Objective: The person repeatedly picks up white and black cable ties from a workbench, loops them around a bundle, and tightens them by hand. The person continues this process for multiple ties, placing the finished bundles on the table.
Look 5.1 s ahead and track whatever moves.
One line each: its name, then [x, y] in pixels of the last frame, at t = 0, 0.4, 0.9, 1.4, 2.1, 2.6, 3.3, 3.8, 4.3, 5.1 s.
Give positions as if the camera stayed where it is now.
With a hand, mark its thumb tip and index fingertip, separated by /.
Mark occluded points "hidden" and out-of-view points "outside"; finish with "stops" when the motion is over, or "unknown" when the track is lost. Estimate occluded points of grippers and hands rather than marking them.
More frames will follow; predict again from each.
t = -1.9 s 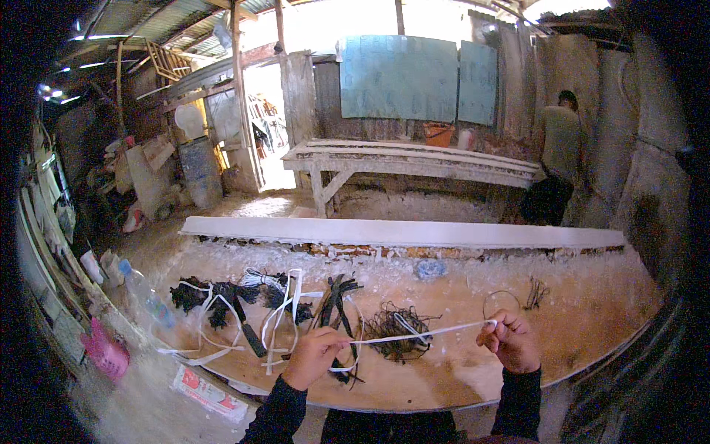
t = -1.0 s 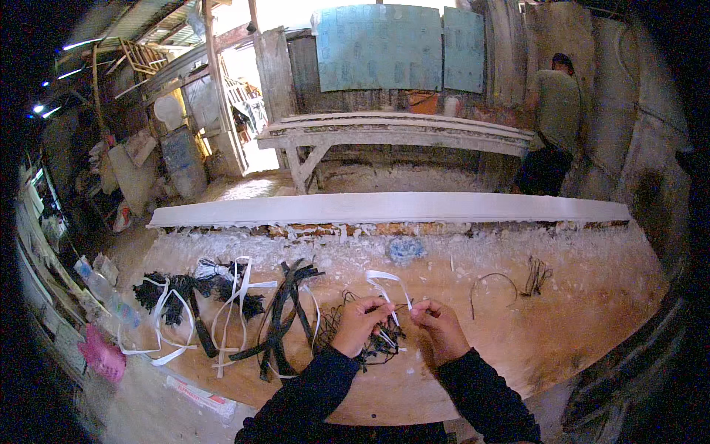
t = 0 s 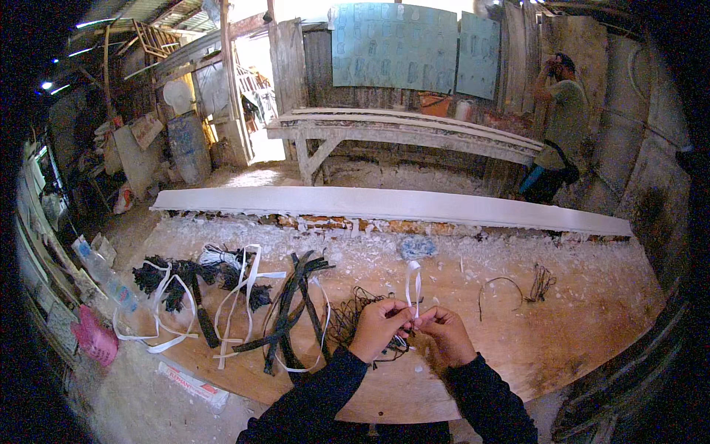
white flat tie strip: [413, 286] [431, 287] [406, 279] [405, 278] [417, 293] [412, 278] [425, 285] [423, 290] [441, 311] [427, 321]
left hand: [412, 311]/[415, 311] [414, 313]/[420, 313] [413, 312]/[414, 316] [408, 308]/[410, 312] [417, 315]/[417, 317] [412, 312]/[413, 313] [414, 315]/[407, 317] [416, 317]/[412, 317] [416, 324]/[413, 306] [422, 328]/[419, 324]

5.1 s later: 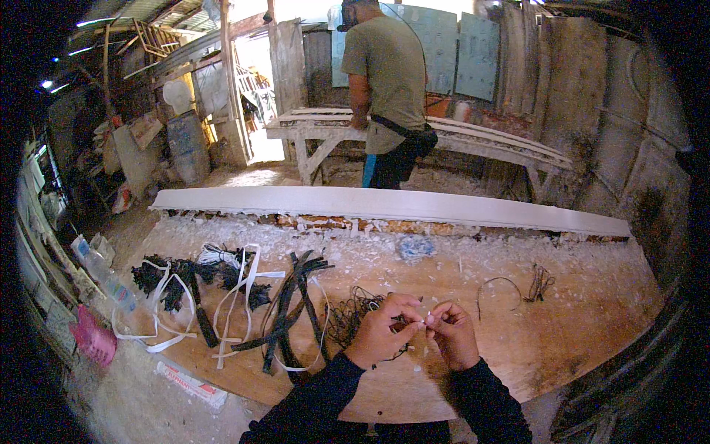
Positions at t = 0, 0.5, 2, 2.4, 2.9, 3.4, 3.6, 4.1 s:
left hand: [421, 328]/[418, 323] [416, 320]/[411, 312] [417, 319]/[416, 316] [419, 323]/[420, 318] [419, 325]/[420, 320] [417, 325]/[418, 324] [407, 311]/[407, 309] [418, 331]/[421, 328]

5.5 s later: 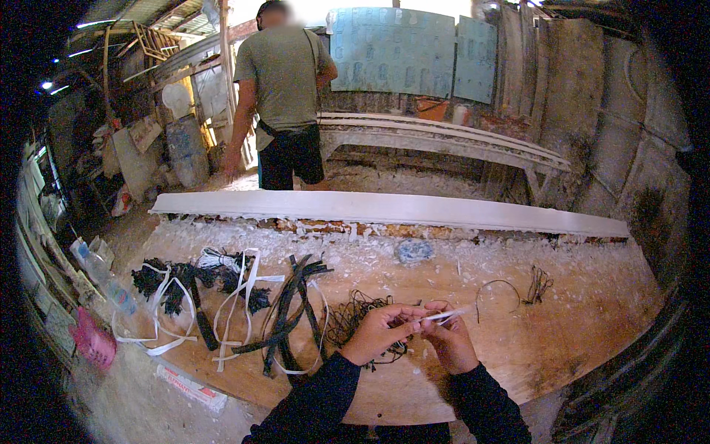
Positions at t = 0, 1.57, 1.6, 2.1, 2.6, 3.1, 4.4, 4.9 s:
white flat tie strip: [442, 316] [397, 323] [398, 323] [444, 326] [397, 327] [441, 335] [411, 311] [392, 325]
left hand: [419, 326]/[423, 316] [381, 299]/[377, 297] [383, 300]/[379, 297] [423, 357]/[416, 350] [385, 300]/[380, 301] [431, 364]/[428, 359] [395, 304]/[385, 306] [383, 296]/[374, 298]
right hand: [426, 324]/[429, 306] [419, 349]/[421, 345] [418, 353]/[420, 349] [453, 305]/[459, 303] [416, 358]/[413, 355] [449, 309]/[456, 309] [434, 317]/[440, 313] [405, 353]/[404, 352]

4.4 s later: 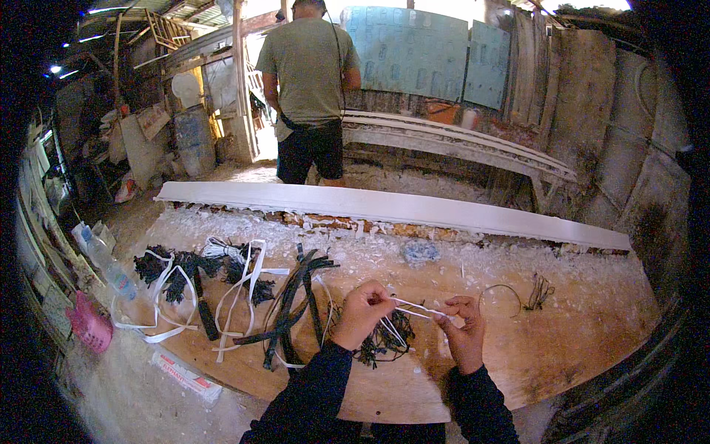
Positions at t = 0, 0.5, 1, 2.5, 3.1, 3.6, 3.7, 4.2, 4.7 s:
white flat tie strip: [415, 310] [395, 324] [423, 314] [415, 314] [419, 319] [446, 334] [448, 328] [389, 308] [386, 314]
left hand: [399, 303]/[390, 304] [387, 294]/[379, 295] [410, 320]/[408, 320] [395, 302]/[393, 298] [406, 326]/[407, 327] [439, 362]/[440, 362] [437, 352]/[438, 349] [371, 286]/[371, 284] [372, 283]/[366, 277]
right hand: [437, 317]/[443, 313] [408, 351]/[407, 350] [432, 328]/[439, 330] [433, 334]/[436, 331] [437, 320]/[443, 320] [441, 308]/[444, 307] [450, 304]/[452, 304] [406, 334]/[413, 334] [403, 335]/[407, 336]

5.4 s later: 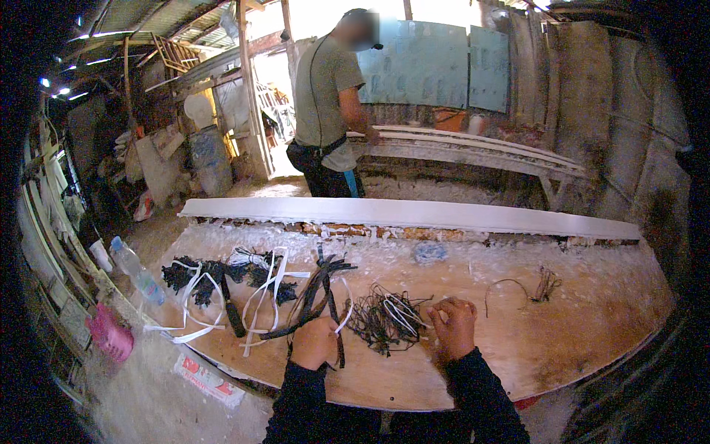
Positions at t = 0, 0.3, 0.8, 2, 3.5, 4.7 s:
white flat tie strip: [347, 313] [389, 323] [408, 302] [383, 271] [397, 278] [375, 287]
left hand: [336, 337]/[332, 331] [350, 326]/[357, 321] [380, 304]/[382, 299] [380, 291]/[380, 292] [399, 309]/[401, 310] [401, 310]/[401, 307]
right hand: [432, 312]/[435, 309] [430, 311]/[442, 290] [453, 300]/[448, 319] [449, 280]/[445, 270] [407, 315]/[408, 314] [410, 311]/[409, 309]

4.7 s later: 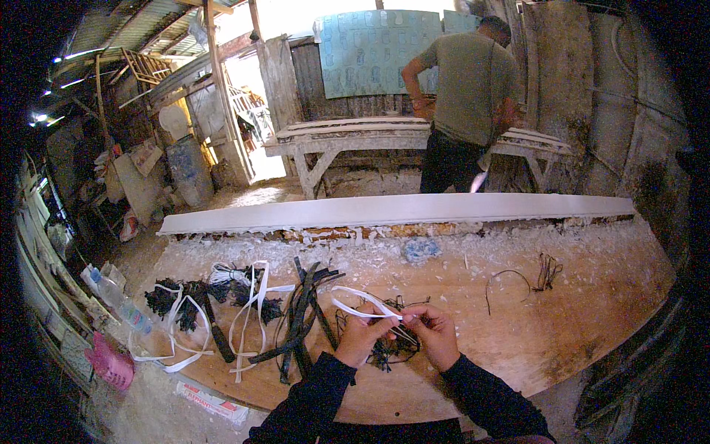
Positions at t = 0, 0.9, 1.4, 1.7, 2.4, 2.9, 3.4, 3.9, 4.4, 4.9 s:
white flat tie strip: [364, 303] [372, 287] [360, 286] [364, 287] [387, 285] [407, 290] [412, 291] [428, 306] [416, 309] [398, 320]
left hand: [396, 319]/[396, 316] [392, 316]/[388, 315] [383, 311]/[378, 309] [390, 313]/[385, 312] [393, 317]/[390, 315] [395, 321]/[392, 316] [393, 326]/[389, 313] [397, 322]/[379, 291] [399, 321]/[374, 288] [399, 319]/[374, 289]
right hand: [406, 319]/[405, 316] [404, 321]/[404, 326] [400, 328]/[405, 320] [403, 329]/[405, 323] [407, 322]/[405, 323] [405, 322]/[404, 318] [398, 344]/[393, 331] [411, 331]/[405, 320] [409, 324]/[409, 316] [408, 323]/[407, 320]

